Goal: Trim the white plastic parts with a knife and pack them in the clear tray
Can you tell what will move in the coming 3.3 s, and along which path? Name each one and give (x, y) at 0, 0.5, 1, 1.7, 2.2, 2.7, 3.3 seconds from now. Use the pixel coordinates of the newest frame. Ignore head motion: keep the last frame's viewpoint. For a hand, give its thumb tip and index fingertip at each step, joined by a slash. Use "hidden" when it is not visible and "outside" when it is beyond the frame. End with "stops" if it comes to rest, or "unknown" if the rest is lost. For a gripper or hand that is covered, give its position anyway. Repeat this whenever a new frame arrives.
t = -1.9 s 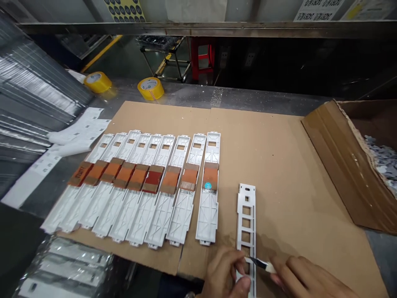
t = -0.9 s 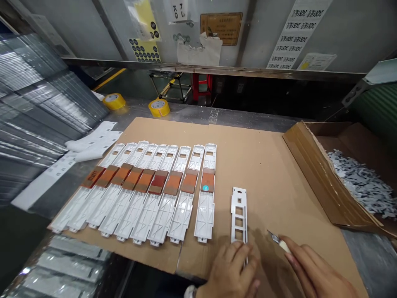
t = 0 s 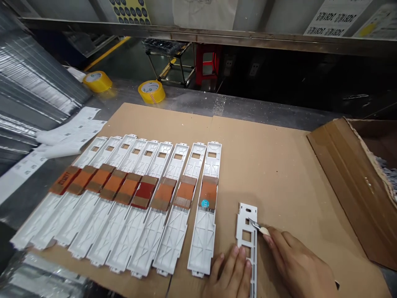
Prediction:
craft knife with pale handle: (262, 230) (262, 230) (262, 229) (289, 241) (292, 258) (296, 277) (268, 254)
white ladder-like plastic frame: (247, 258) (247, 258) (246, 258) (247, 270) outside (239, 279) (241, 274)
left hand: outside/(250, 262) (242, 284)/(250, 262) (246, 288)/(251, 263) (249, 291)/(259, 274) outside (231, 297)/(241, 269) (229, 284)/(238, 269)
right hand: (268, 239)/(266, 231) (269, 238)/(266, 230) (269, 237)/(266, 230) (296, 253)/(285, 240) unknown

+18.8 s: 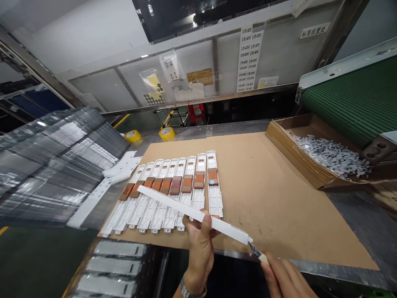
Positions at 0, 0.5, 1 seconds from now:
long solid white plastic strip: (195, 214) (211, 227) (203, 241)
left hand: (206, 211)/(197, 212) (211, 220)/(212, 218) unknown

